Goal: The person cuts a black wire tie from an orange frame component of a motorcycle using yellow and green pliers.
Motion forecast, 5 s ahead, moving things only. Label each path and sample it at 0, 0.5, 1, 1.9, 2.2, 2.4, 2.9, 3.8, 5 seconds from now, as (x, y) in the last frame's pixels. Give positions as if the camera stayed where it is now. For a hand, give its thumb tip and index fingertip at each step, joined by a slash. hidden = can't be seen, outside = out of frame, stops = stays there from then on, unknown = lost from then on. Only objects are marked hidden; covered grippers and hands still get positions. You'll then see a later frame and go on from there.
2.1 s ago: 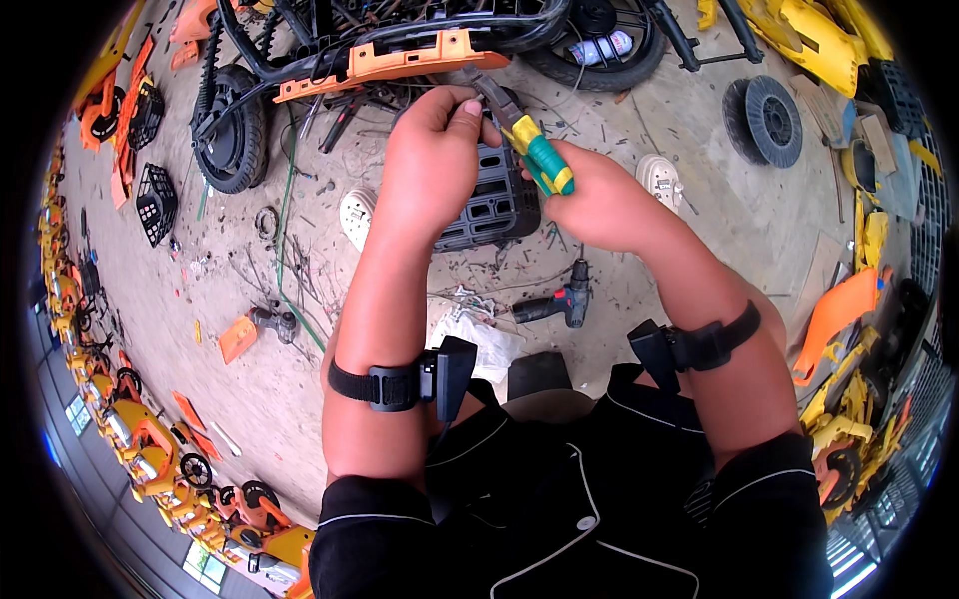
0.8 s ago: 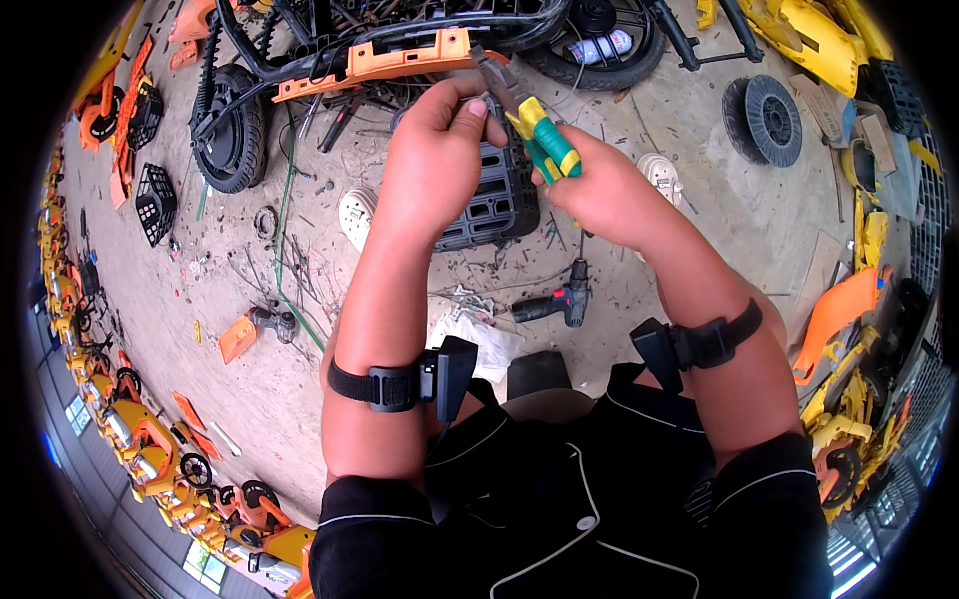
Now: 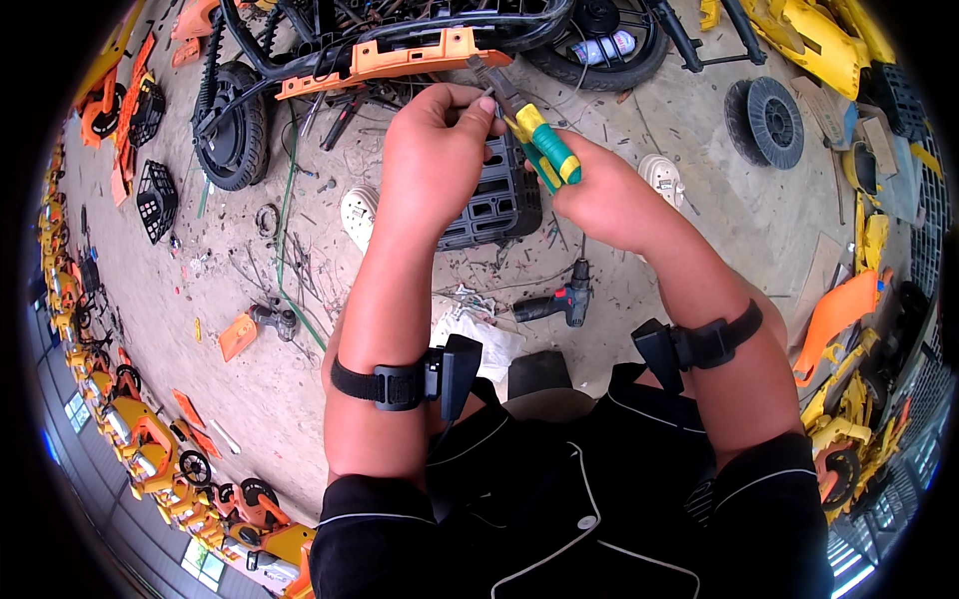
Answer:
left hand: (489, 102)/(488, 108) (489, 105)/(485, 113) (489, 109)/(485, 113) (467, 78)/(477, 85) (463, 81)/(476, 86) (461, 82)/(476, 89) (462, 84)/(475, 87) (472, 83)/(483, 89) (478, 84)/(485, 90)
right hand: (560, 197)/(536, 159) (567, 195)/(541, 135) (573, 196)/(547, 146) (529, 172)/(536, 152) (532, 169)/(539, 149) (535, 172)/(538, 155) (539, 176)/(537, 159) (548, 199)/(531, 161) (535, 190)/(535, 145)

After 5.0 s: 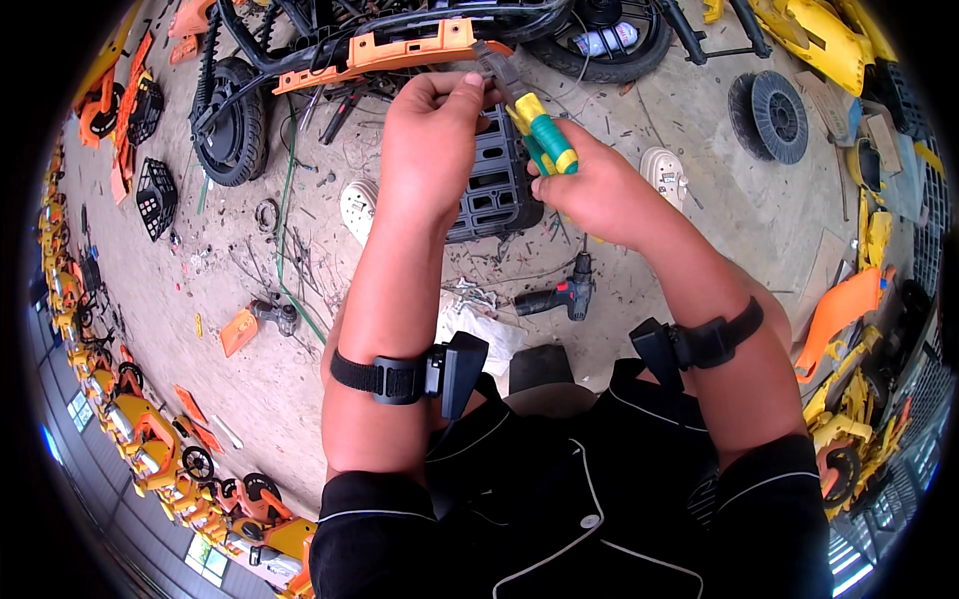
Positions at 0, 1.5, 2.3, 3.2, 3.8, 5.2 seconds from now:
yellow and green pliers: (529, 115) (534, 112) (522, 120) (535, 103) (538, 98) (529, 109)
left hand: (477, 74)/(484, 81) (468, 74)/(480, 76) (478, 78)/(484, 86) (469, 66)/(481, 72) (459, 59)/(479, 67) (471, 66)/(478, 76)
right hand: (537, 183)/(536, 137) (533, 171)/(530, 143) (532, 188)/(528, 141) (536, 164)/(540, 132) (536, 151)/(537, 135) (537, 177)/(531, 128)

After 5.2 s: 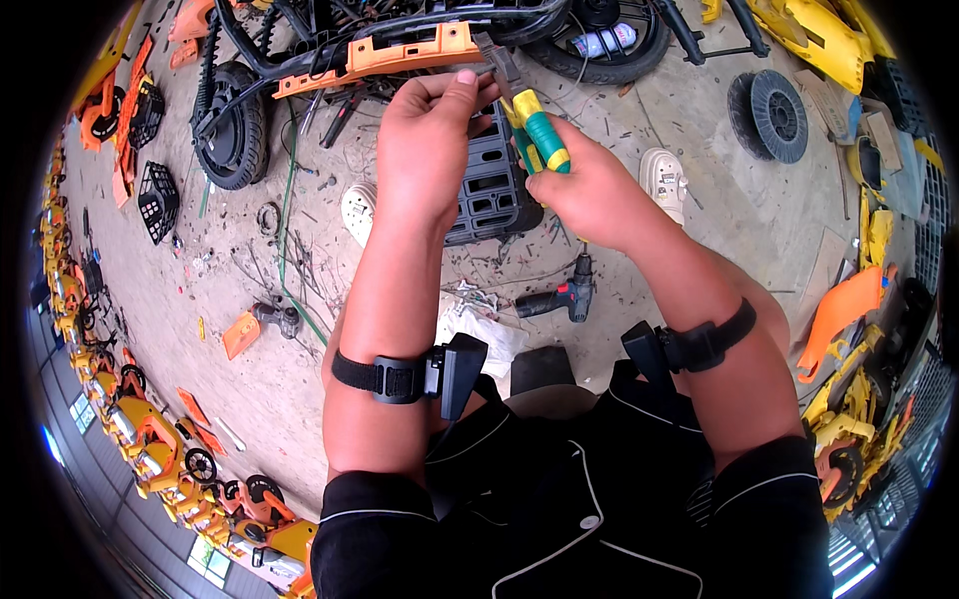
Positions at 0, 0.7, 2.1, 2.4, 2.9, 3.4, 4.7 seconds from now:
right hand: (535, 181)/(528, 132) (531, 171)/(534, 128) (531, 165)/(536, 135) (534, 173)/(527, 139) (535, 185)/(531, 129) (530, 179)/(531, 125) (530, 161)/(536, 134)

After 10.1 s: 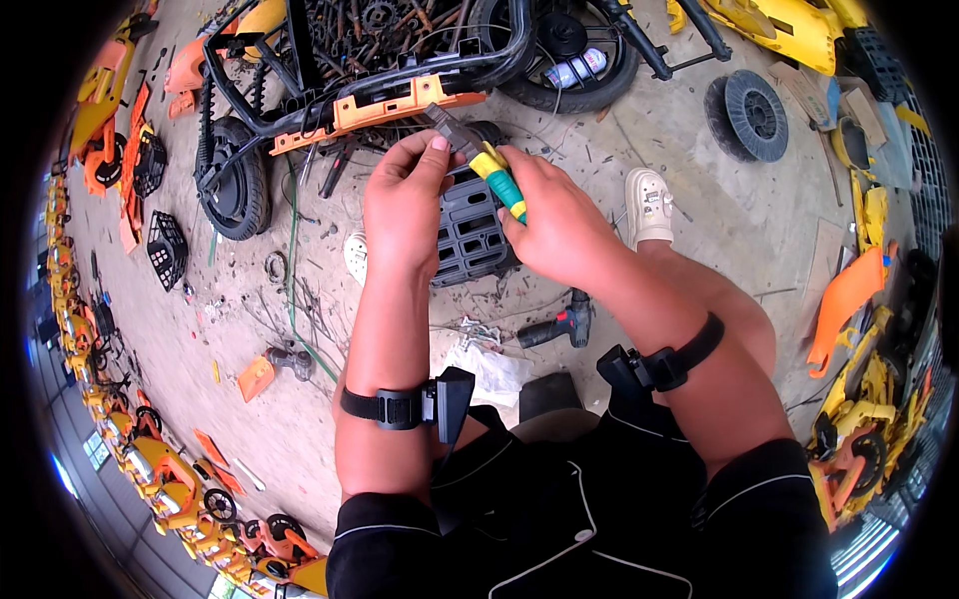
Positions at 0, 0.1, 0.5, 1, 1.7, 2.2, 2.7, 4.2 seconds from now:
yellow and green pliers: (487, 166) (486, 164) (487, 162) (487, 162) (520, 138) (575, 176) (531, 198) (406, 241)
left hand: (440, 139)/(449, 136) (438, 137)/(449, 134) (439, 135)/(451, 132) (439, 131)/(452, 129) (445, 132)/(457, 132) (465, 184)/(459, 168) (528, 179)/(539, 167) (403, 229)/(411, 221)
right hand: (512, 214)/(513, 154) (516, 210)/(515, 148) (520, 210)/(518, 151) (504, 206)/(519, 164) (530, 192)/(529, 158) (579, 211)/(553, 175) (513, 246)/(524, 193) (520, 303)/(520, 310)

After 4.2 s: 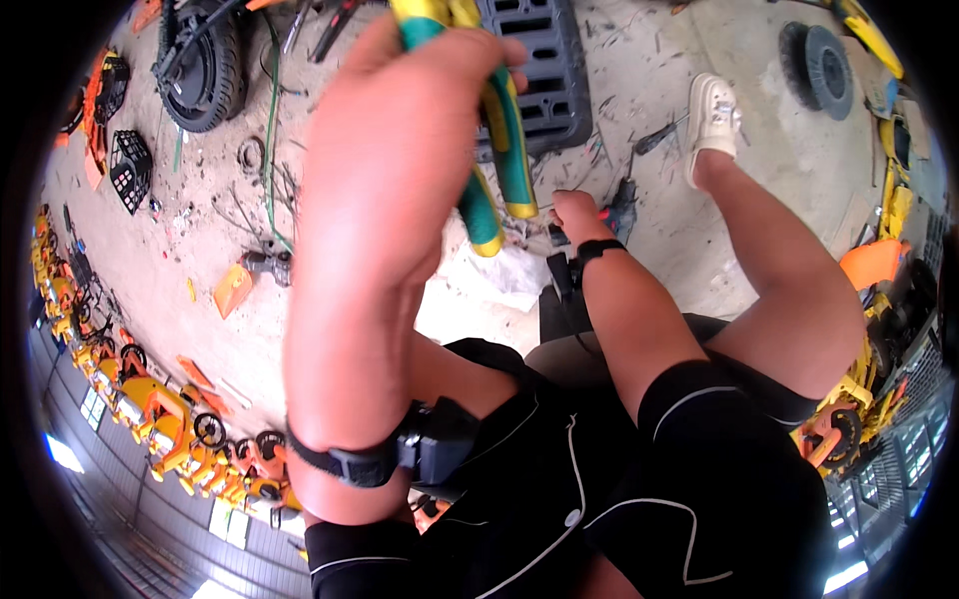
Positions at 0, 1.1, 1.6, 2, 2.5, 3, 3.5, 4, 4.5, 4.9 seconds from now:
yellow and green pliers: (465, 82) outside hidden (822, 5) (772, 4) (756, 15) (744, 16) (745, 12) (672, 11) outside
left hand: (467, 56)/(471, 51) outside outside outside outside outside outside outside outside outside
right hand: (549, 197)/(548, 205) (713, 93)/outside (899, 106)/(816, 0) (838, 116)/(790, 25) (819, 160)/(759, 21) (815, 171)/(749, 16) (802, 164)/(743, 20) (783, 154)/(737, 48) (697, 144)/(670, 83) (692, 145)/(667, 69)

